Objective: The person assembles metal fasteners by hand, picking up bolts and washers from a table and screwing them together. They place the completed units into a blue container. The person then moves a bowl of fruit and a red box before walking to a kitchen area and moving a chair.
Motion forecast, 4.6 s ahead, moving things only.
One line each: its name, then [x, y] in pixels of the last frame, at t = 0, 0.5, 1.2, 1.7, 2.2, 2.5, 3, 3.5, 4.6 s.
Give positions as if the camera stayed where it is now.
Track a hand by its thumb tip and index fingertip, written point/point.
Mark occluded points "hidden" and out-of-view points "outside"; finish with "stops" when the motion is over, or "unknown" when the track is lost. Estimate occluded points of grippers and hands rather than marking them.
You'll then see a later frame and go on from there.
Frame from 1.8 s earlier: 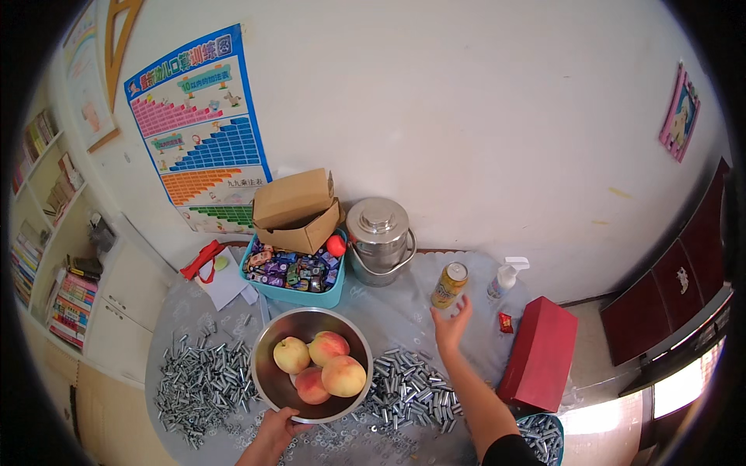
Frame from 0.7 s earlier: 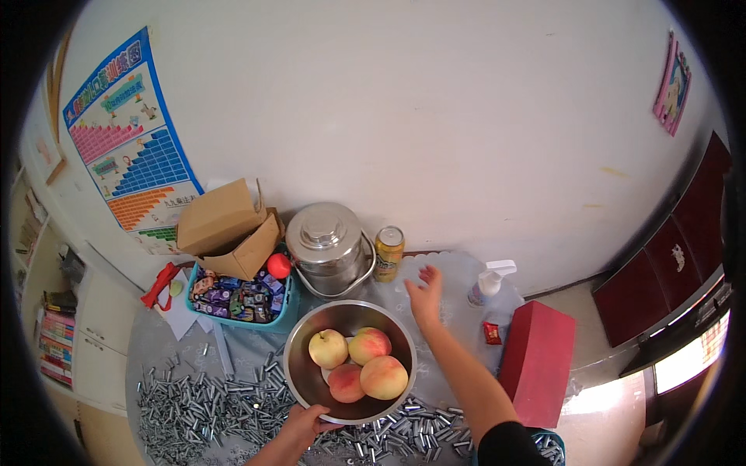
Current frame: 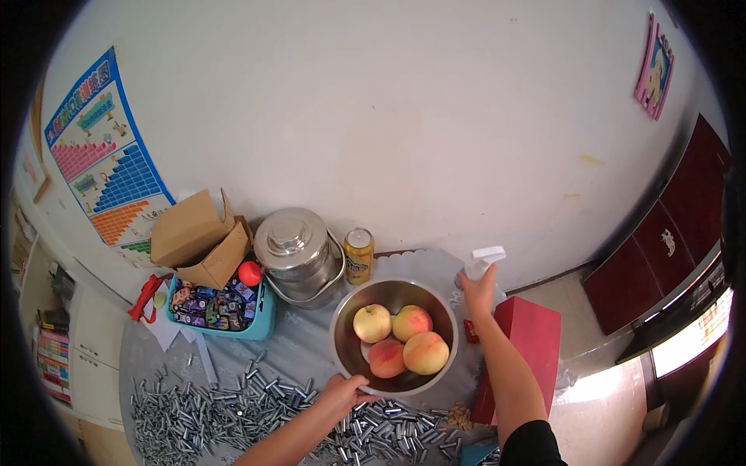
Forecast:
steel bowl of peaches: [394, 337] [426, 277] [421, 273] stops
white spray bottle: [477, 267] [510, 260] [457, 314] [350, 304] [352, 306] [355, 301] [369, 306] stops
small red snack packet: [471, 332] [471, 332] [471, 332] [471, 332] [470, 327] [469, 324] [438, 345] [455, 333] [455, 333]
pile of metal bolt sleeves: [388, 431] [388, 431] [388, 431] [388, 431] [388, 431] [388, 431] [388, 431] [366, 433] [332, 447]
left hand: [367, 378]/[371, 374] [410, 311]/[413, 308] [360, 377]/[345, 355] [362, 401]/[349, 376] [354, 354]/[329, 336] [372, 310]/[354, 294] [368, 344]/[348, 320] [376, 418]/[373, 398] [310, 449]/[315, 431]
right hand: [462, 274]/[484, 264] [494, 264]/[516, 255] [433, 338]/[450, 302] [341, 323]/[361, 291] [453, 338]/[459, 320] [463, 334]/[472, 319] [440, 348]/[441, 333] [408, 376]/[413, 354] [388, 431]/[402, 415]

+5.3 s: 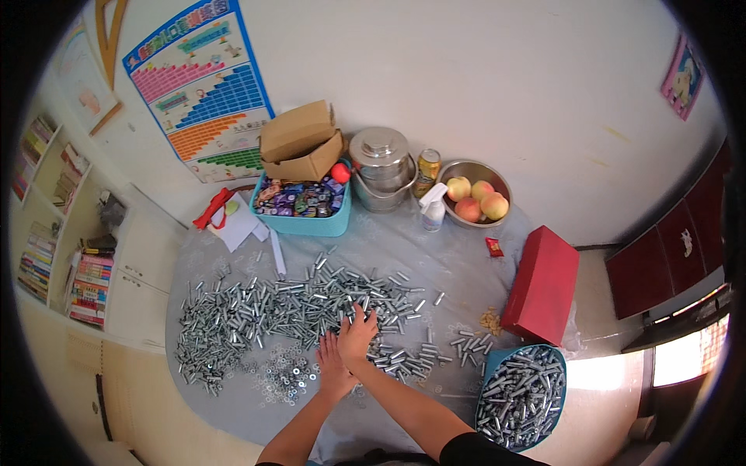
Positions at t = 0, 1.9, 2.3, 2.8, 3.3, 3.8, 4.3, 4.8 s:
pile of metal bolt sleeves: [344, 309] [361, 318] [361, 319] [360, 316] [357, 316] [358, 311] [353, 311] [343, 311]
left hand: [364, 370]/[333, 337] [450, 359]/[458, 341] [466, 357]/[468, 353] [403, 344]/[407, 338] [400, 359]/[405, 343] [376, 364]/[381, 349] [352, 343]/[359, 332] [305, 322]/[310, 310]
right hand: [346, 320]/[357, 305] [456, 377]/[476, 357] [446, 389]/[465, 371] [430, 423]/[448, 406] [431, 398]/[436, 390] [439, 345]/[444, 342] [386, 324]/[405, 313] [331, 313]/[339, 298]

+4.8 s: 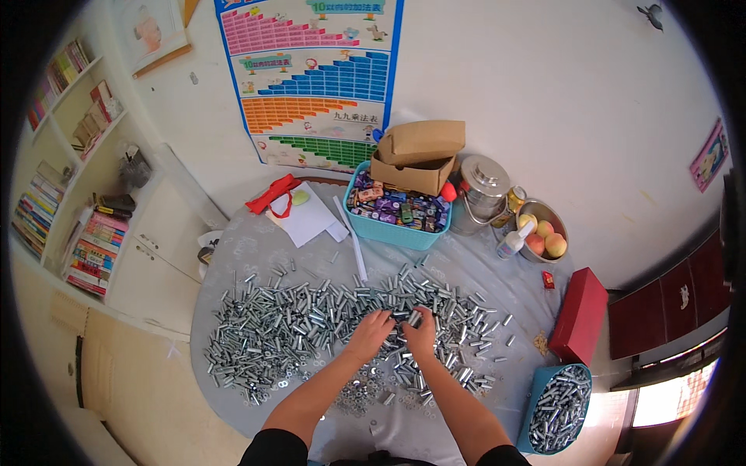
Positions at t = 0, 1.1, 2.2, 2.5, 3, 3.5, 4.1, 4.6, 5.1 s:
left hand: [384, 332]/[392, 320] [353, 322]/[356, 301] [400, 328]/[399, 309] [407, 335]/[408, 317] [423, 348]/[426, 330] [428, 359]/[433, 340] [428, 365]/[437, 344] [430, 365]/[436, 346] [419, 366]/[423, 347]
right hand: [405, 324]/[416, 310] [444, 305]/[454, 299] [443, 322]/[453, 316] [436, 339]/[441, 325] [437, 337]/[451, 329] [497, 395]/[515, 394] [480, 384]/[494, 373] [451, 361]/[472, 351] [478, 394]/[495, 384]

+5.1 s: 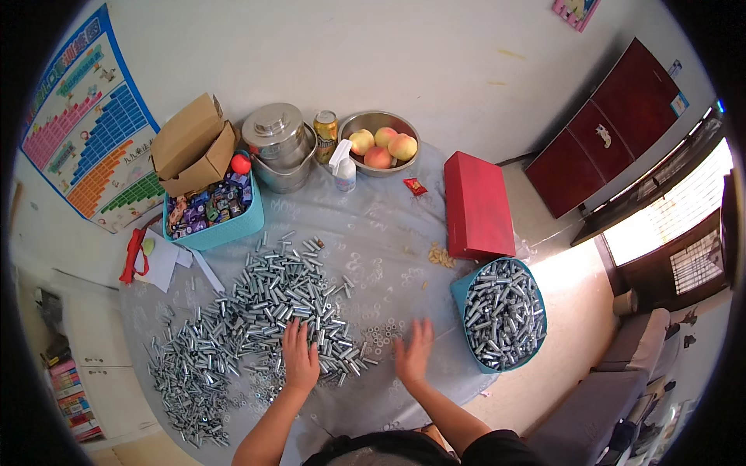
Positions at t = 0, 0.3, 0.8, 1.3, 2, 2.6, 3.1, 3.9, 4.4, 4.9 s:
pile of metal bolt sleeves: [291, 305] [291, 305] [291, 305] [286, 303] [281, 300] [283, 310] stops
left hand: [314, 345]/[305, 326] [318, 352]/[311, 333] [325, 356]/[321, 338] [363, 366]/[362, 342] [278, 354]/[282, 339] [262, 370]/[266, 351] [262, 371]/[260, 351] [264, 376]/[259, 353] [299, 368]/[287, 346] [314, 368]/[306, 342]
right hand: [398, 341]/[410, 324] [425, 342]/[430, 331] [391, 344]/[396, 343] [384, 343]/[401, 323] [292, 349]/[306, 327] [340, 294]/[349, 277] [270, 316]/[271, 306] [357, 358]/[375, 336] [350, 321]/[368, 298] [335, 344]/[339, 320]

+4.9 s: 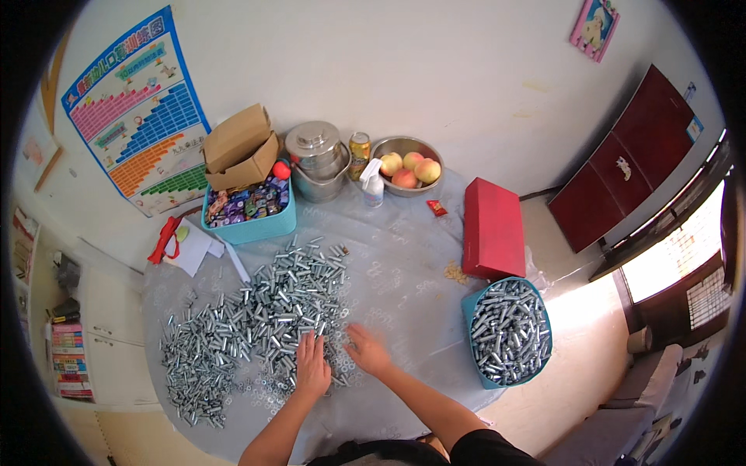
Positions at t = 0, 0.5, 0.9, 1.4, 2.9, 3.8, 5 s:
red cardboard box: [493, 230] [493, 230] [488, 230] [495, 227] [402, 307] stops
left hand: [324, 363]/[320, 338] [361, 333]/[358, 313] [459, 268]/[448, 265] [483, 254]/[469, 254] [391, 365]/[383, 356] [370, 358]/[350, 341] [445, 350]/[443, 341]
right hand: [347, 344]/[354, 322] [505, 247]/[522, 246] [510, 253]/[507, 262] [512, 259]/[506, 260] [482, 275]/[484, 273] [422, 298]/[419, 286] [522, 290]/[521, 279]

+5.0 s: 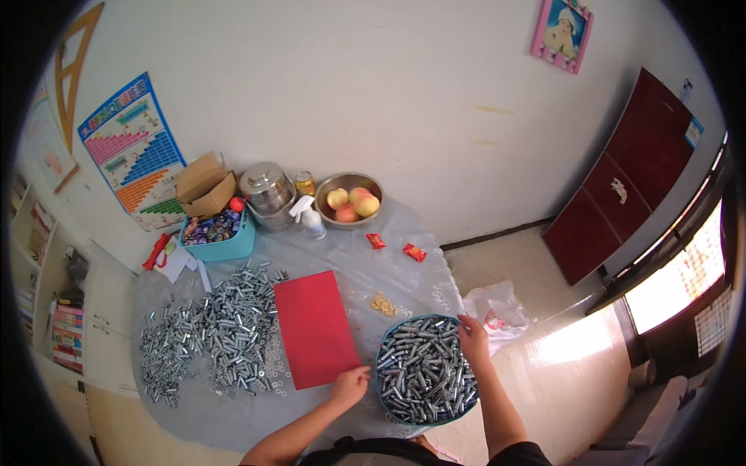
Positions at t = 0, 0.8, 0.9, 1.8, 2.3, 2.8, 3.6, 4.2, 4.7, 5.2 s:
red cardboard box: [316, 329] [323, 330] [324, 332] [326, 325] [323, 322] [324, 327] [334, 326] [329, 326] [337, 326] [325, 327]
left hand: [361, 376]/[364, 368] [297, 353]/[305, 362] [292, 349]/[306, 360] [300, 342]/[305, 355] [291, 342]/[296, 348] [309, 351]/[309, 336] [316, 360]/[318, 337] [310, 359]/[305, 336] [330, 367]/[298, 336] [268, 354]/[268, 337]
right hand: [457, 329]/[457, 317] [363, 318]/[368, 315] [345, 323]/[352, 321] [348, 325]/[358, 322] [346, 322]/[355, 320] [329, 325]/[351, 294] [323, 319]/[335, 284] [341, 311]/[354, 274] [330, 331]/[355, 285] [372, 303]/[391, 281]

